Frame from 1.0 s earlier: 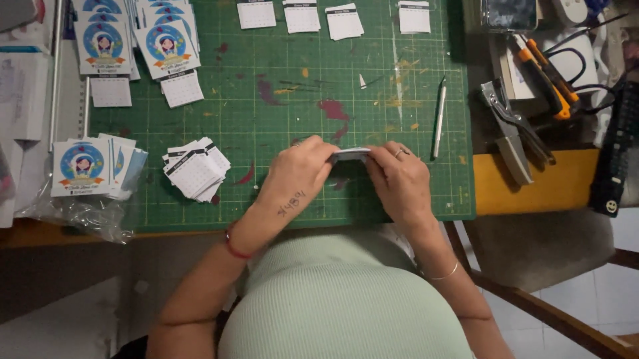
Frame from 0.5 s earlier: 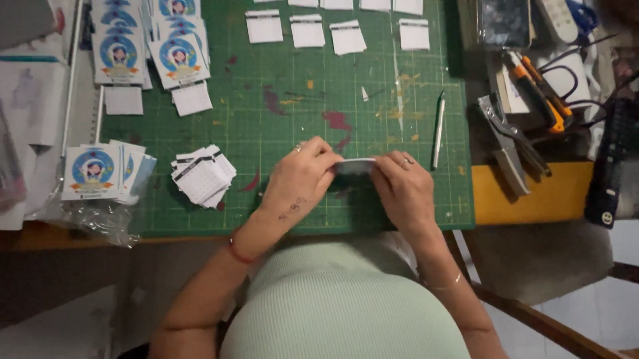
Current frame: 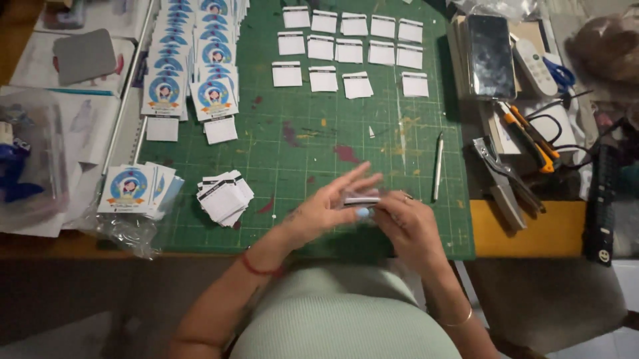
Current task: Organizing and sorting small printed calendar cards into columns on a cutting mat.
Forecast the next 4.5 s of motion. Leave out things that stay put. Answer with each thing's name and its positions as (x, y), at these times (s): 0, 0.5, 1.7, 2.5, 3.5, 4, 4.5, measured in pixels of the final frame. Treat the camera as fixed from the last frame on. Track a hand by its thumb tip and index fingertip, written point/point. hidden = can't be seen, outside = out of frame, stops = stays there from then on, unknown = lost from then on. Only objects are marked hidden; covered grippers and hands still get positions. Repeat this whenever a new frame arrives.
small stack of white calendar pages: (361, 200) (346, 194) (338, 206) (352, 210) (367, 207) (380, 204) (381, 204)
small bunch of blue illustrated cards: (128, 188) (128, 188) (128, 188) (130, 188) (247, 133) (293, 151) (302, 156)
left hand: (365, 218)/(366, 162) (359, 191)/(370, 187) (341, 207)/(354, 189) (100, 184)/(128, 179) (234, 137)/(232, 131) (289, 153)/(288, 128) (299, 158)/(297, 138)
right hand: (373, 216)/(370, 212) (367, 215)/(374, 191) (356, 208)/(364, 168) (366, 209)/(361, 201) (382, 207)/(376, 199) (393, 204)/(390, 199) (393, 205)/(388, 200)

